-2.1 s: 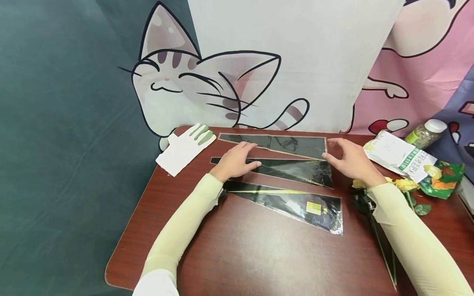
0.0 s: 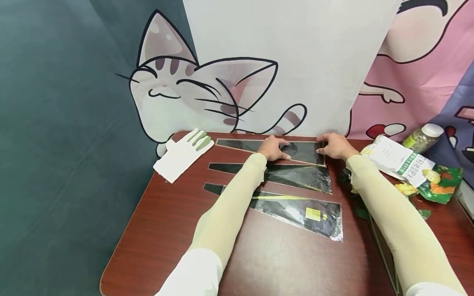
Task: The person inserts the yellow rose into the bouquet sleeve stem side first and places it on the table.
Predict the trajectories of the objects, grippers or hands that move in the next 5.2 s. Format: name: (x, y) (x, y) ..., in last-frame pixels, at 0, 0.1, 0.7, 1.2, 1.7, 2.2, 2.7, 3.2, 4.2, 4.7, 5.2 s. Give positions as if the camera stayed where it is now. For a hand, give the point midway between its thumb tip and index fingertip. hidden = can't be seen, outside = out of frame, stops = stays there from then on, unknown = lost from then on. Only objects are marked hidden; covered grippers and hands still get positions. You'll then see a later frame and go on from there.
black and clear bouquet sleeve: (292, 150) (292, 151) (289, 149) (291, 148) (291, 148) (257, 145) (270, 145) stops
left hand: (290, 150) (290, 150) (290, 150) (290, 150) (290, 151) (295, 148) (313, 140) (317, 141) (314, 141) (317, 141) (320, 146)

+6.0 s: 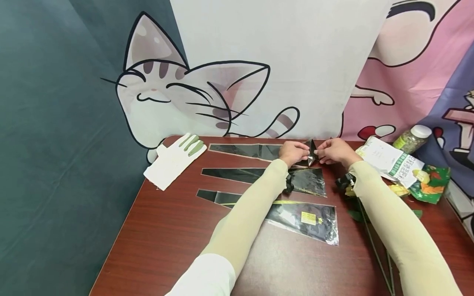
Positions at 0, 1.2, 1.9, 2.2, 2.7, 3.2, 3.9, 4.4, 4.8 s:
yellow rose: (365, 222) (365, 222) (365, 222) (365, 222) (365, 222) (365, 221) (365, 210) (356, 190) (347, 173)
right hand: (316, 152) (357, 175) (370, 211) (371, 220) (369, 234) (368, 239) (367, 224) (355, 200) (346, 182)

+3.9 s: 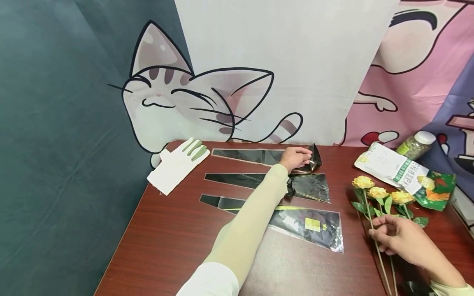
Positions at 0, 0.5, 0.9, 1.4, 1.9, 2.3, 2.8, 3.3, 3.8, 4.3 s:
yellow rose: (370, 215) (360, 195) (351, 178) (348, 156) (353, 143) (360, 136) (361, 134) (364, 135) (358, 139) (349, 142)
right hand: (372, 230) (359, 205) (350, 188) (344, 164) (346, 149) (349, 141) (351, 138) (353, 139) (345, 143) (337, 146)

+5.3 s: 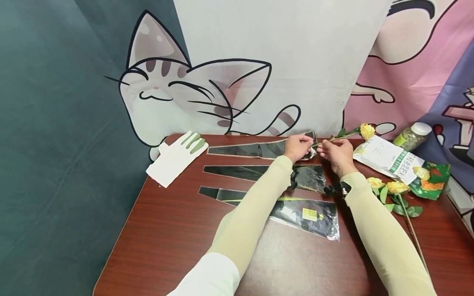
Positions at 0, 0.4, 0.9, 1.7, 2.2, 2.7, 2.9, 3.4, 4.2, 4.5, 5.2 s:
yellow rose: (338, 137) (338, 138) (336, 139) (325, 140) stops
right hand: (329, 139) (336, 137) (336, 138) (325, 141) (324, 139) (330, 136) (332, 136) (328, 139) (321, 142) (323, 139) (338, 137)

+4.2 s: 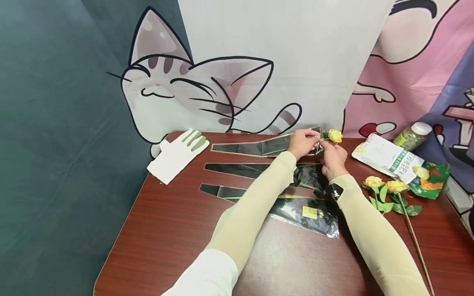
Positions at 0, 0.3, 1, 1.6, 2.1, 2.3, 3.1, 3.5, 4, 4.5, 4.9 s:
yellow rose: (324, 138) (324, 137) (324, 138) (325, 138) (324, 140) (323, 141) (315, 148) hidden hidden hidden (301, 151)
left hand: (321, 136) (321, 136) (322, 136) (322, 137) (322, 136) (321, 136) (321, 138) (320, 138) (318, 137) (320, 140) (312, 132)
right hand: (322, 140) (324, 138) (339, 135) (334, 136) (330, 138) (328, 138) (318, 141) (314, 143) (314, 144) (319, 144) (318, 146)

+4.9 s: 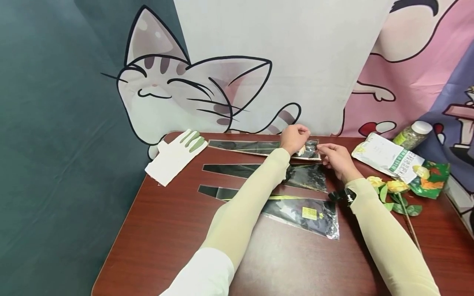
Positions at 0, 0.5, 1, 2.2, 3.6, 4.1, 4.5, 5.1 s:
yellow rose: (300, 151) (300, 149) (300, 147) (293, 146) (281, 148) stops
left hand: (311, 132) (309, 138) (301, 136) (291, 151) (296, 178) stops
right hand: (318, 146) (315, 148) (316, 143) (324, 152) (315, 174) (316, 172) (321, 171) (320, 175)

